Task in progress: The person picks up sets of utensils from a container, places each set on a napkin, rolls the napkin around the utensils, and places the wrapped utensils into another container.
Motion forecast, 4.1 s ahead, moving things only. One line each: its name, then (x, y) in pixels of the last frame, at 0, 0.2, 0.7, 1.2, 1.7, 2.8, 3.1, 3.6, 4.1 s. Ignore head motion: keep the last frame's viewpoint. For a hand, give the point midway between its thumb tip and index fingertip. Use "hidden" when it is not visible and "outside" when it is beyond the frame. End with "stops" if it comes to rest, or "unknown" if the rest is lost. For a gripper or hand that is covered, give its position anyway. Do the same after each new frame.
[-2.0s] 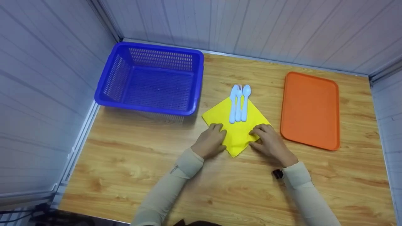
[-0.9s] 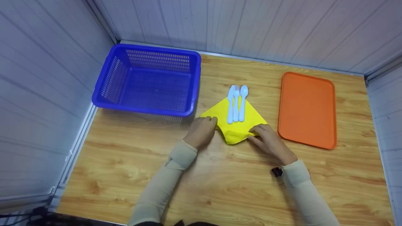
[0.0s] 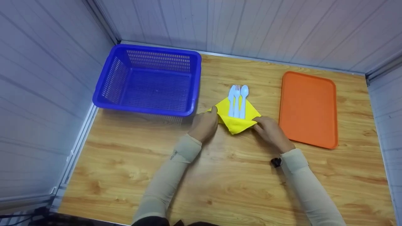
yellow napkin: (236, 121) (236, 119) (236, 116) (237, 113) stops
left hand: (212, 111) (213, 113) (211, 111) (212, 110) (212, 111) (227, 125) (228, 128) (221, 129) (221, 125)

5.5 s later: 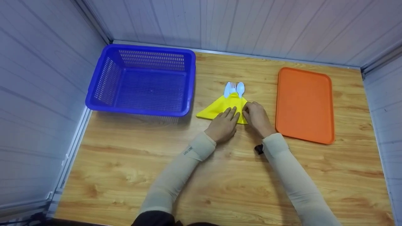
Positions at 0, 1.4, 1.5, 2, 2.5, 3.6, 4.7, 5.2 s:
right hand: (242, 110) (245, 109) (246, 109) (250, 114) (252, 117) (240, 113) (237, 111) (235, 109)

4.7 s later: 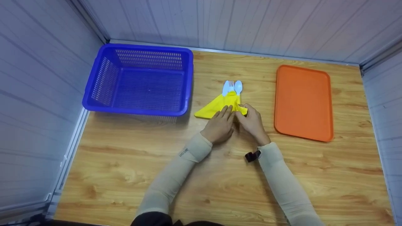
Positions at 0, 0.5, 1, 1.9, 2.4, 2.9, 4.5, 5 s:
left hand: (232, 119) (216, 120) unknown
right hand: (235, 110) (234, 108) (230, 110) (225, 114) (232, 112) (233, 112) (228, 111) (227, 110)

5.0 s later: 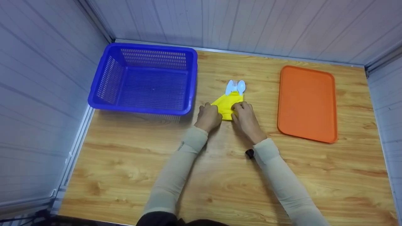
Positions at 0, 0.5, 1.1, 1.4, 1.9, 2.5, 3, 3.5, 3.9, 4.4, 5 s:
left hand: (215, 114) (213, 109) (218, 111) (217, 112) (216, 113) (206, 107) (213, 111) (214, 114) (220, 111) (225, 112) (228, 113)

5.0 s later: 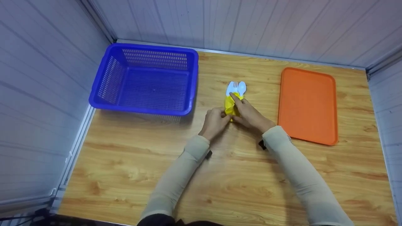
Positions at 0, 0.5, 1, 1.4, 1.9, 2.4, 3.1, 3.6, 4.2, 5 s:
right hand: (229, 104) (231, 107) (234, 108) (240, 105) (240, 115) stops

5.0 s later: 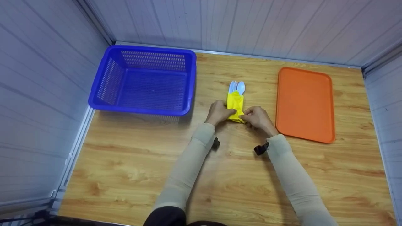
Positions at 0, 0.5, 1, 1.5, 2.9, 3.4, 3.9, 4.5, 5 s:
pale blue plastic cutlery set (knife, fork, spoon): (237, 89) (235, 89) (234, 88) (235, 88) (246, 81) (243, 82) (240, 82) (231, 77) (225, 79)
right hand: (239, 116) (239, 115) (238, 111) (238, 111) (246, 115) (245, 116) (244, 118) (248, 107) (245, 105)

